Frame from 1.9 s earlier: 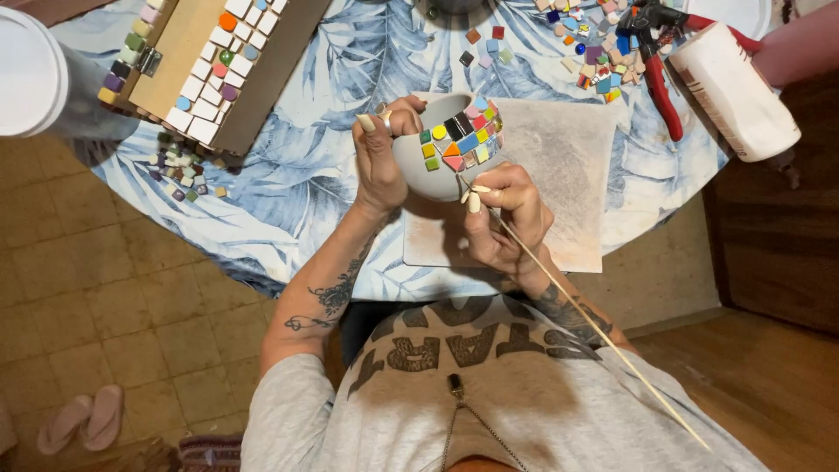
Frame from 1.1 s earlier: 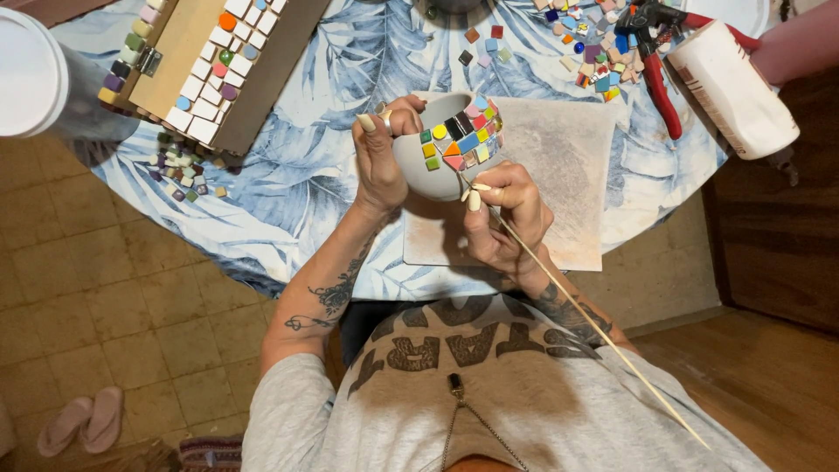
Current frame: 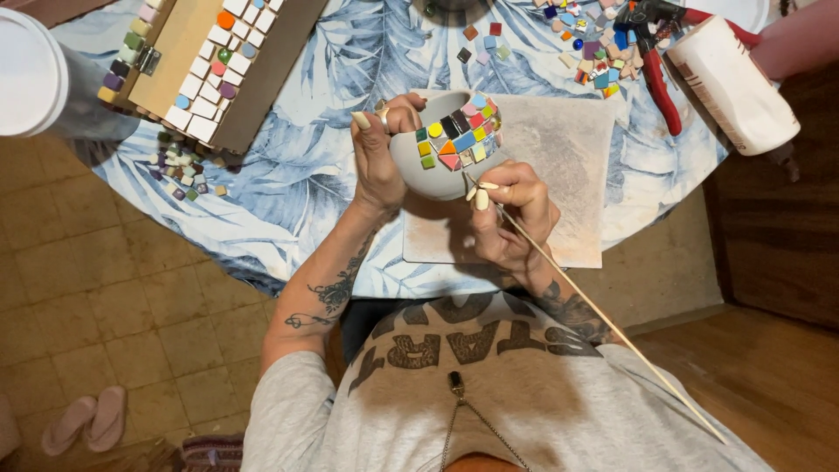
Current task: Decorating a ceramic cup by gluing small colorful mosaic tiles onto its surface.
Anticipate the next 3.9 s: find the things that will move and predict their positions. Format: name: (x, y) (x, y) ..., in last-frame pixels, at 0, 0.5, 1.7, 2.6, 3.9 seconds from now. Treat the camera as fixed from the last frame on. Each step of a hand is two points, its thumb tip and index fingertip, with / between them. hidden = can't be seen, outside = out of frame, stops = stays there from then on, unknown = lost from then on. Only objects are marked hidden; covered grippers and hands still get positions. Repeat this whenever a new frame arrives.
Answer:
gray ceramic mosaic cup: (444, 146) (445, 146) (447, 145) (444, 144) (382, 126)
long wooden skewer: (594, 307) (592, 309) (590, 308) (610, 316) (738, 196)
left hand: (349, 113)/(412, 156) (352, 116)/(413, 157) (354, 114)/(413, 157) (354, 110)/(413, 148) (298, 95)/(348, 127)
right hand: (481, 195)/(491, 198) (479, 193)/(488, 197) (480, 192)/(490, 196) (480, 212)/(491, 212) (591, 205)/(585, 211)

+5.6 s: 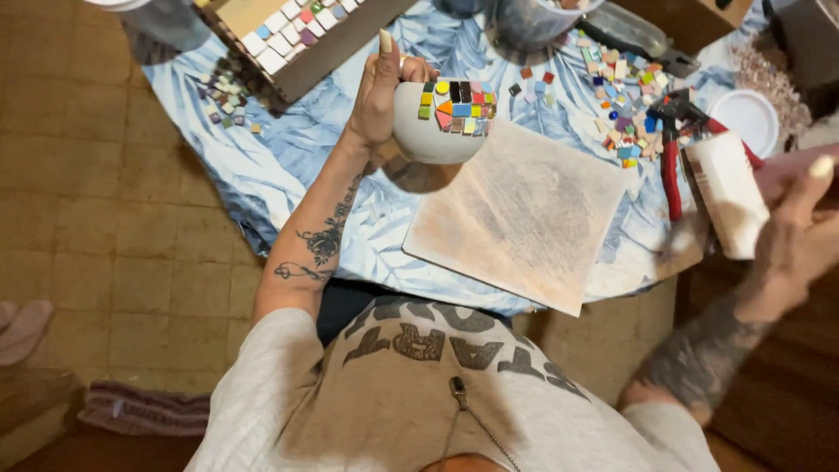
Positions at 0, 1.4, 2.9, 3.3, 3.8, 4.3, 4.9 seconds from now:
left hand: (384, 38)/(413, 105) (432, 36)/(430, 107) stops
right hand: (823, 157)/(774, 168) (507, 75)/(504, 80) (502, 81)/(498, 86) (499, 87)/(496, 92) (499, 88)/(493, 93) (504, 83)/(498, 86) (506, 80)/(501, 86)

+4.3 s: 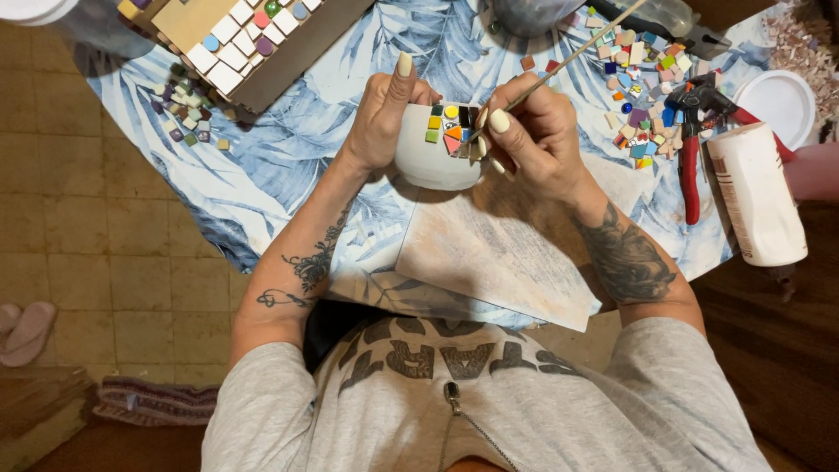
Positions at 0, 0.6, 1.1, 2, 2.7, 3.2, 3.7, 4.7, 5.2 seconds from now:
long wooden skewer: (564, 64) (564, 64) (561, 65) (566, 70) (563, 70) (559, 73) (631, 53) hidden hidden
right hand: (495, 115)/(488, 115) (496, 114)/(491, 116) (493, 116)/(489, 118) (489, 126)/(482, 125) (490, 121)/(486, 123) (494, 119)/(489, 119) (595, 51)/(587, 54) (801, 184)/(759, 207) (654, 169)/(691, 156)

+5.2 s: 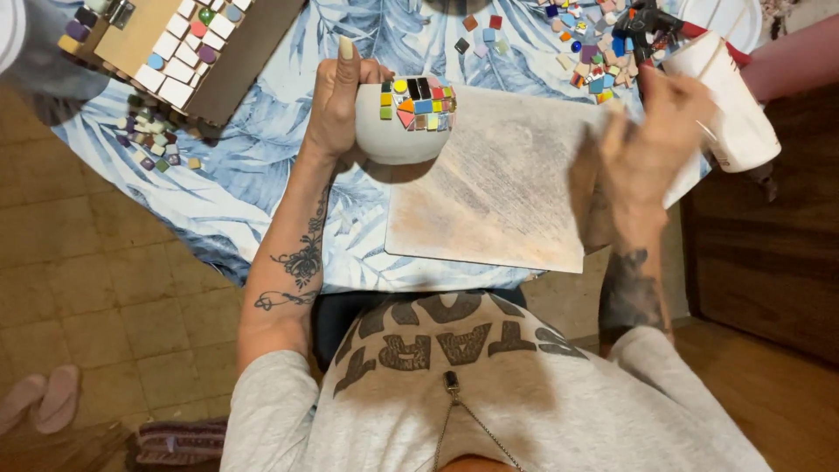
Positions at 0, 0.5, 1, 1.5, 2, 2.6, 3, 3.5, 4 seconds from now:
gray ceramic mosaic cup: (405, 119) (405, 118) (405, 116) (404, 115) (404, 113) (406, 114) (408, 115) (409, 115) (387, 104)
small red square tile: (496, 22) (496, 22) (496, 22) hidden hidden (417, 135) (419, 140) (421, 149) (449, 172)
left hand: (342, 48)/(370, 112) (344, 43)/(370, 111) (344, 41)/(370, 110) (344, 40)/(368, 109) (340, 36)/(369, 105) (346, 40)/(370, 105) (353, 44)/(370, 107) (356, 47)/(375, 111) (314, 49)/(352, 97)
right hand: (614, 97)/(645, 74) (471, 54)/(479, 35) (526, 33)/(514, 21) (500, 17)/(504, 13) (490, 128)/(486, 115) (423, 147)/(461, 155) (424, 155)/(466, 167) (427, 162)/(464, 169) (455, 183)/(475, 179)

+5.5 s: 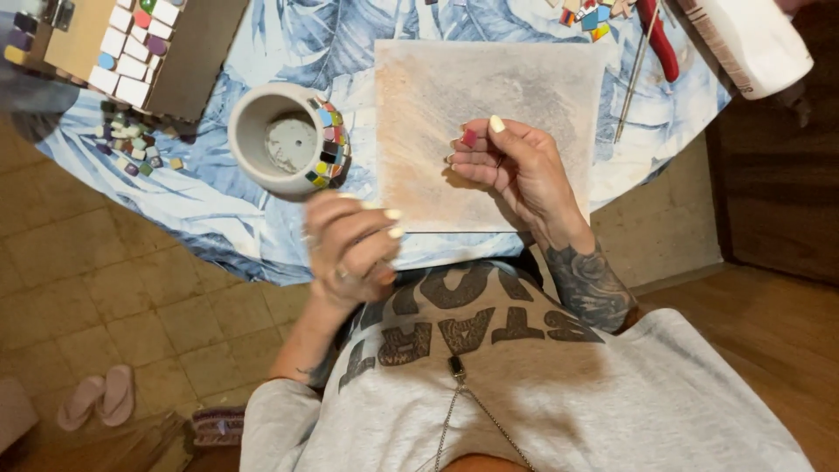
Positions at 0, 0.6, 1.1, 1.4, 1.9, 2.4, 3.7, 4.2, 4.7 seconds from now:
small red square tile: (468, 138) (472, 145) (473, 146) (493, 158) (511, 178) (490, 158) (497, 161) stops
white glue bottle: (745, 33) (745, 33) (745, 33) (745, 33) (745, 33) outside (792, 65) stops
left hand: (389, 273)/(388, 233) (398, 157)/(461, 137) (400, 160)/(460, 138) (489, 184)/(491, 141) (507, 189)/(510, 172) (487, 168)/(490, 147) (497, 173)/(483, 166) stops
right hand: (494, 128)/(471, 129) (467, 157)/(476, 127) (465, 159)/(476, 129) (493, 165)/(499, 145) (553, 149)/(568, 133) (737, 65)/(792, 12) (702, 137)/(786, 91) (814, 138)/(760, 55) (679, 132)/(824, 112)

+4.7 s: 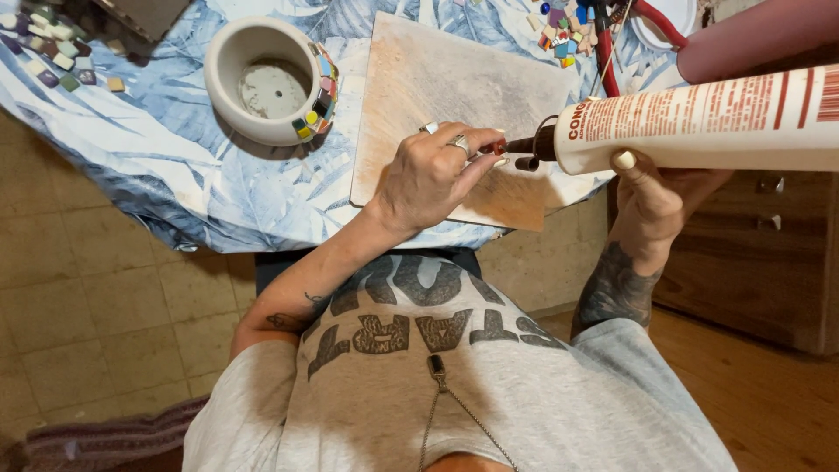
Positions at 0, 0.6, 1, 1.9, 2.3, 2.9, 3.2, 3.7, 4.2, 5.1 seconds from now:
white glue bottle: (701, 125) (701, 132) (705, 130) (700, 124) (698, 138) (698, 141) (697, 146) (699, 147) (700, 148) (704, 152)
left hand: (499, 158)/(481, 156) (500, 161)/(493, 145) (501, 161)/(486, 155) (496, 161)/(490, 144) (496, 162)/(496, 139) (496, 163)/(497, 140) (496, 164)/(497, 141) (496, 166)/(487, 155) (496, 168)/(480, 165) (494, 169)/(473, 169)
right hand: (625, 158)/(728, 156) (620, 153)/(742, 137) (629, 155)/(751, 149) (625, 156)/(741, 139) (628, 158)/(749, 130) (630, 157)/(748, 127) (626, 152)/(740, 123) (631, 160)/(746, 131) (633, 159)/(746, 127) (643, 173)/(755, 143)

